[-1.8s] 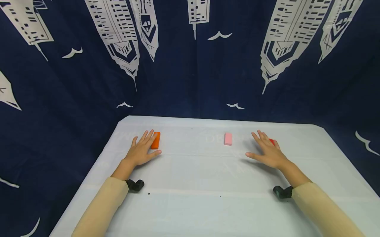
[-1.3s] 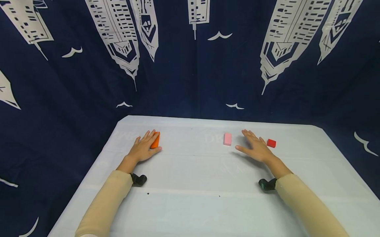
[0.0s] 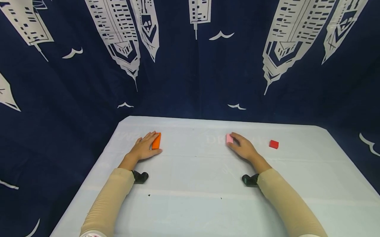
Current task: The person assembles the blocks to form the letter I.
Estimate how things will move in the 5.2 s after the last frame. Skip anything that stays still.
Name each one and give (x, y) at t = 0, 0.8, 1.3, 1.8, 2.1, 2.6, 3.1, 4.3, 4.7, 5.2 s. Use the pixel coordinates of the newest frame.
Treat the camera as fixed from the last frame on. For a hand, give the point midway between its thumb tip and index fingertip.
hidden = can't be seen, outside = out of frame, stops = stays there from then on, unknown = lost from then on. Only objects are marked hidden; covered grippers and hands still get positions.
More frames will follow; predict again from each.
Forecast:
long orange block: (157, 142) (157, 141) (157, 141) (158, 141) (160, 141) (165, 143) (171, 144) (185, 146) (190, 148) (194, 151)
left hand: (164, 141) (163, 141) (163, 141) (164, 141) (166, 142) (171, 144) (177, 145) (192, 146) (196, 149) (201, 151)

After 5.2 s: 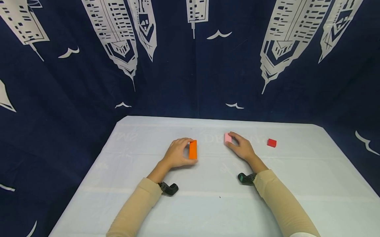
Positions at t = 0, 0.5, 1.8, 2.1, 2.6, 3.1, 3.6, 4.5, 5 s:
long orange block: (193, 150) (198, 152) (208, 158) (207, 159) stops
left hand: (200, 151) (204, 153) (213, 158) (213, 160) (214, 161) (213, 162) (212, 158) stops

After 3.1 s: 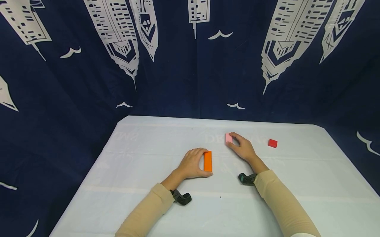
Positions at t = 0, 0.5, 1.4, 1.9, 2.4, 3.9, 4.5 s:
pink block: (229, 138) (229, 138) (229, 139) (231, 141) (229, 144) (222, 150) (219, 155)

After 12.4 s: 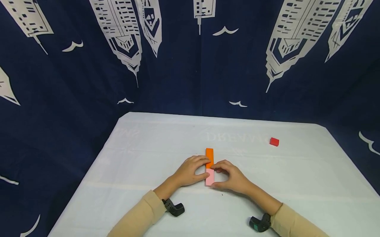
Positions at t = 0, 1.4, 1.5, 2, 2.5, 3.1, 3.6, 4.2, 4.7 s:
right hand: (215, 177) (248, 149) (250, 149) (258, 144) (268, 140) (278, 138) (279, 140) (279, 143) (275, 142)

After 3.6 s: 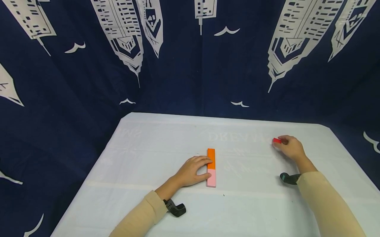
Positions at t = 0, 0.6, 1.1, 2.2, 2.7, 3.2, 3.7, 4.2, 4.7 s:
small red block: (277, 142) (276, 142) (273, 141) (260, 136) (252, 136) (246, 138) (239, 138) (235, 138) (230, 138)
right hand: (281, 141) (281, 143) (278, 142) (264, 137) (256, 137) (250, 139) (244, 139) (239, 138) (234, 138)

